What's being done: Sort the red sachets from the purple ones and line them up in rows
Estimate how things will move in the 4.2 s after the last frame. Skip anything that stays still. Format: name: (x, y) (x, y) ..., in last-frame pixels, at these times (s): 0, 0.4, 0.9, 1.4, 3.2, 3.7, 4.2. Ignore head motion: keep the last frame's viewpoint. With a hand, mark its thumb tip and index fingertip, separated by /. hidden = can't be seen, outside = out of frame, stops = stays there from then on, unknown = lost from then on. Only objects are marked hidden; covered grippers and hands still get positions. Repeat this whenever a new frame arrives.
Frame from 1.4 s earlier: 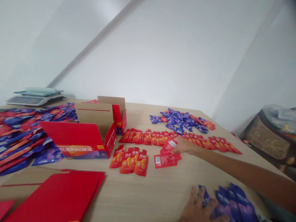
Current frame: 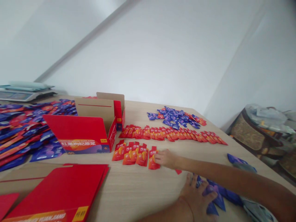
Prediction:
red sachet: (177, 170) (170, 159) (161, 161) (156, 154) (158, 153) stops
right hand: (159, 160)/(157, 162) (169, 164)/(169, 149) (164, 162)/(154, 161) (154, 164)/(151, 150) (128, 170)/(124, 169) (118, 165)/(114, 153) (137, 162)/(139, 145)

